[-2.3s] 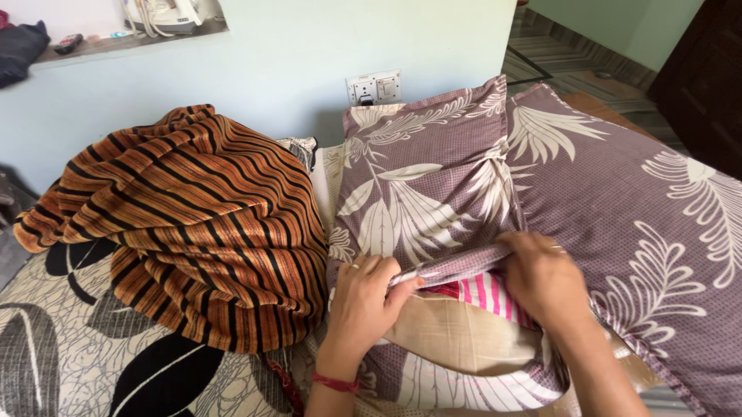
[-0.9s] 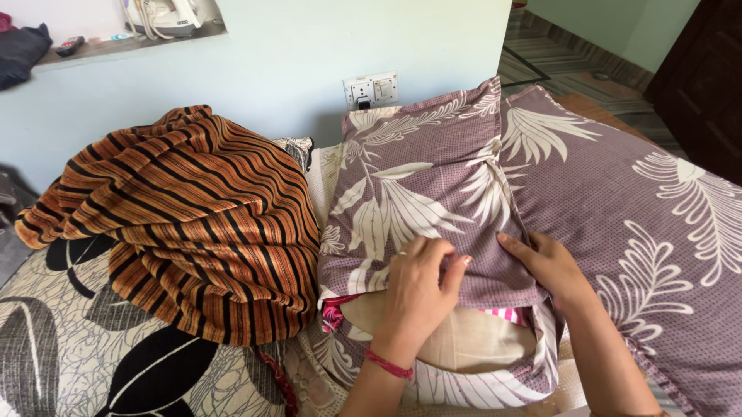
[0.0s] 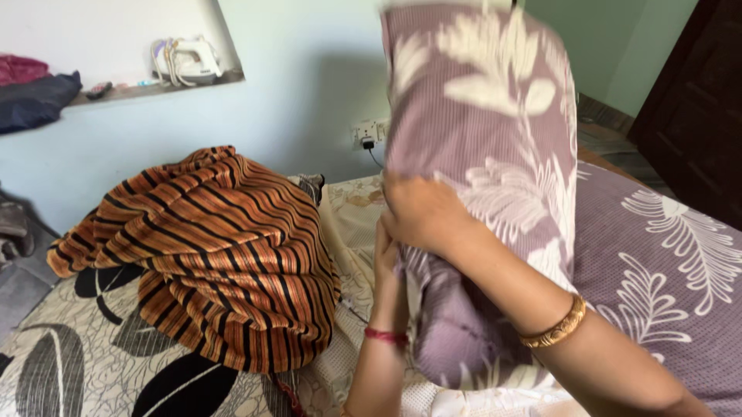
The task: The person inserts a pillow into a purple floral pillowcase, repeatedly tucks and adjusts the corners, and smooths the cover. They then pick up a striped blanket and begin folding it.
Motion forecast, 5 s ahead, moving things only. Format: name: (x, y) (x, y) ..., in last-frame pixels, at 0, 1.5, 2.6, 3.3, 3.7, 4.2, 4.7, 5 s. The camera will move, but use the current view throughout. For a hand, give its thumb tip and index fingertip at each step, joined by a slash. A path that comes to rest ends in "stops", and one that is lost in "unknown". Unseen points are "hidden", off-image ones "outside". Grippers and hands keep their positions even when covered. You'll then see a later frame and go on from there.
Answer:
pillow in purple floral pillowcase: (481, 191) (484, 254) (481, 255) (485, 264) (484, 257) (484, 261) (492, 263) (492, 259)
left hand: (399, 225)/(406, 206) (368, 294)/(381, 289) (341, 318)/(369, 310) (407, 327)/(402, 353) (454, 353)/(434, 369) (459, 346)/(450, 360) (435, 336)/(439, 357) (461, 361)/(438, 314)
right hand: (390, 209)/(398, 185) (406, 341)/(407, 313) (422, 317)/(420, 314) (430, 303)/(436, 307) (426, 309)/(431, 309) (501, 327)/(517, 317) (521, 327)/(535, 323) (505, 344)/(511, 323)

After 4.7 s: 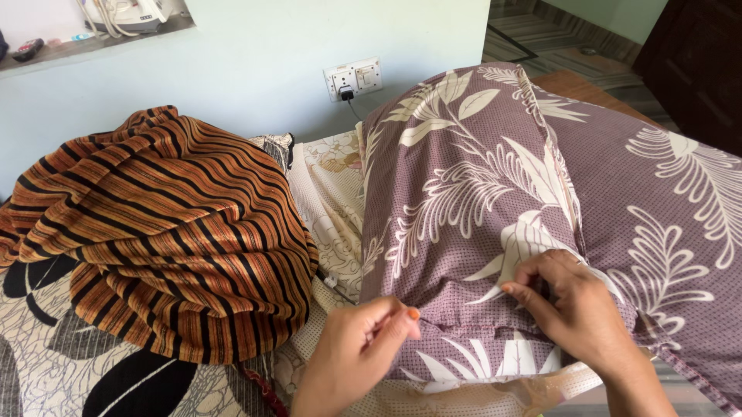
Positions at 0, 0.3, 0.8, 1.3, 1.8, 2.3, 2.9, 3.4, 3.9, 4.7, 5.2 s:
pillow in purple floral pillowcase: (475, 222) (475, 218) (474, 217) (472, 211) (476, 211) (474, 211) (473, 215) (491, 217) (477, 219) (482, 225) (425, 156)
left hand: (410, 312)/(416, 333) (442, 334)/(416, 284) (452, 345)/(459, 341) (471, 290)/(457, 285) (498, 286)/(469, 240) (491, 279)/(464, 240) (487, 284)/(463, 244) (462, 283)/(440, 243) (541, 317)/(507, 262) (499, 303)/(463, 237) (482, 276)/(407, 203)
right hand: (509, 291)/(524, 285) (491, 311)/(497, 288) (479, 342)/(472, 277) (497, 309)/(517, 322) (543, 281)/(542, 283) (576, 243)/(582, 239) (565, 244)/(576, 256) (613, 217)/(606, 227) (571, 212)/(588, 205) (556, 175)/(551, 192) outside

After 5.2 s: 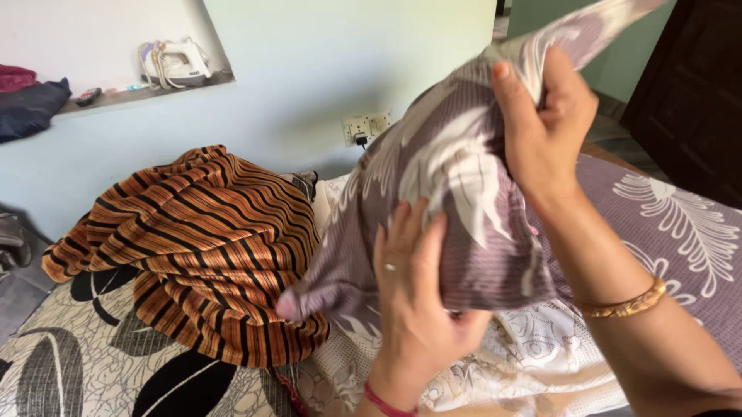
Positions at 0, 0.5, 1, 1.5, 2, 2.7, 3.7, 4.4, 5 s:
pillow in purple floral pillowcase: (446, 185) (494, 128) (527, 244) (514, 226) (496, 239) (492, 237) stops
left hand: (494, 283)/(434, 219) (298, 160)/(283, 127) (357, 208)/(350, 191) (396, 179)/(388, 139) (357, 176)/(356, 169) (410, 216)/(412, 214) (369, 228)/(361, 221) (389, 212)/(384, 194) (384, 216)/(375, 202)
right hand: (500, 63)/(501, 72) outside (442, 201)/(453, 157) (434, 149)/(433, 144) (418, 180)/(413, 173) (411, 195)/(413, 189) (419, 193)/(418, 186) (417, 195)/(415, 189) (390, 229)/(397, 205)

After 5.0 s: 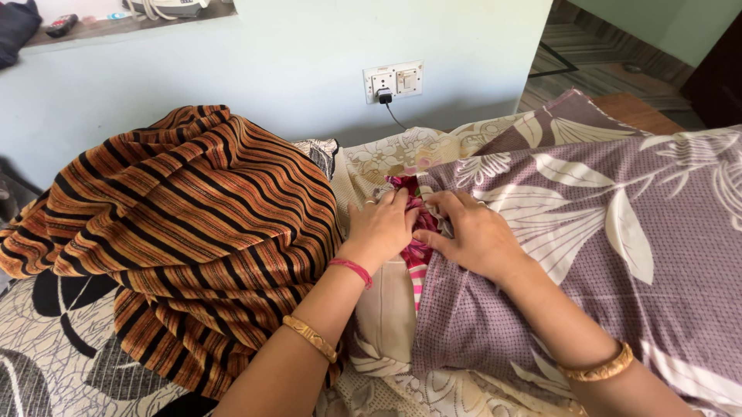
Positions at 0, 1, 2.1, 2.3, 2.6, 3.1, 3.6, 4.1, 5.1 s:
pillow in purple floral pillowcase: (562, 249) (582, 256) (590, 252) (598, 256) (621, 258) (649, 272) (637, 268) (645, 270) (618, 265)
left hand: (414, 211)/(402, 189) (403, 222)/(406, 197) (401, 215)/(415, 182) (391, 205)/(402, 193) (388, 186)/(396, 176) (410, 184)/(406, 181) (398, 213)/(398, 202) (501, 271)/(494, 220) (431, 241)/(390, 194)
right hand: (426, 234)/(435, 202) (422, 231)/(437, 189) (415, 251)/(418, 235) (407, 276)/(421, 241) (426, 311)/(441, 268) (443, 314)/(446, 302) (490, 325)/(486, 304) (681, 222)/(726, 183) (529, 321)/(560, 257)

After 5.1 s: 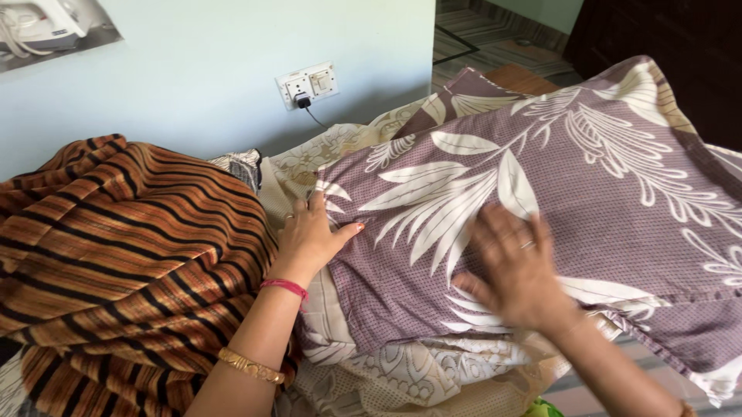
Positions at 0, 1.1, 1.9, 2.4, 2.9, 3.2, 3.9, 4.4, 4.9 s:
pillow in purple floral pillowcase: (516, 214) (481, 186) (468, 197) (477, 197) (482, 196) (485, 198) (486, 198) (480, 195) (475, 201)
left hand: (360, 228)/(316, 192) (332, 221)/(309, 197) (329, 211)/(328, 206) (371, 231)/(363, 210) (370, 244)/(362, 243) (330, 241)/(324, 230) (331, 264)/(335, 256) (340, 232)/(326, 222) (328, 214)/(323, 206)
right hand: (455, 279)/(470, 218) (419, 267)/(419, 223) (374, 247)/(379, 236) (383, 255)/(383, 239) (396, 235)/(399, 239) (405, 237)/(407, 241) (397, 241)/(402, 245) (379, 253)/(386, 252) (347, 258)/(348, 254)

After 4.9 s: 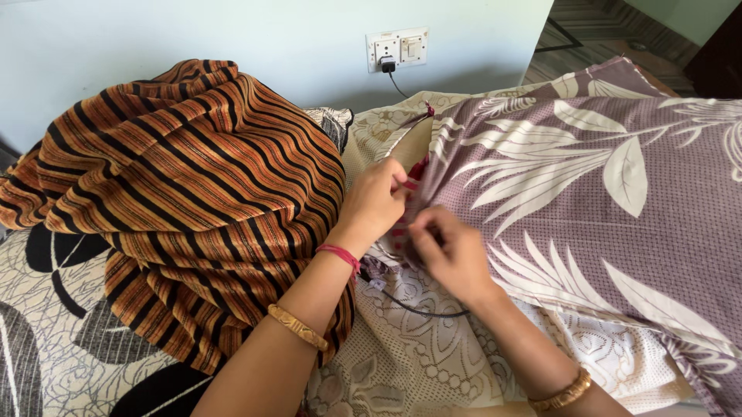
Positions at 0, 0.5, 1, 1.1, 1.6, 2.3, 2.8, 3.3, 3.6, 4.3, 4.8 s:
pillow in purple floral pillowcase: (580, 208) (574, 207) (576, 206) (575, 207) (562, 200) (558, 201) (558, 205) (557, 205) (555, 203) stops
left hand: (405, 187)/(401, 178) (413, 201)/(393, 183) (393, 185)/(387, 181) (379, 200)/(383, 170) (364, 171)/(356, 155) (363, 167)/(361, 160) (377, 169)/(374, 160) (373, 184)/(368, 182) (359, 191)/(359, 190) (386, 196)/(389, 199) (375, 208)/(373, 205)
right hand: (418, 238)/(419, 233) (395, 270)/(393, 255) (397, 271)/(396, 258) (400, 269)/(399, 256) (395, 171)/(390, 161) (398, 192)/(380, 175) (399, 202)/(376, 185) (390, 207)/(378, 191) (389, 201)/(385, 191) (408, 168)/(405, 176) (406, 171)/(402, 187)

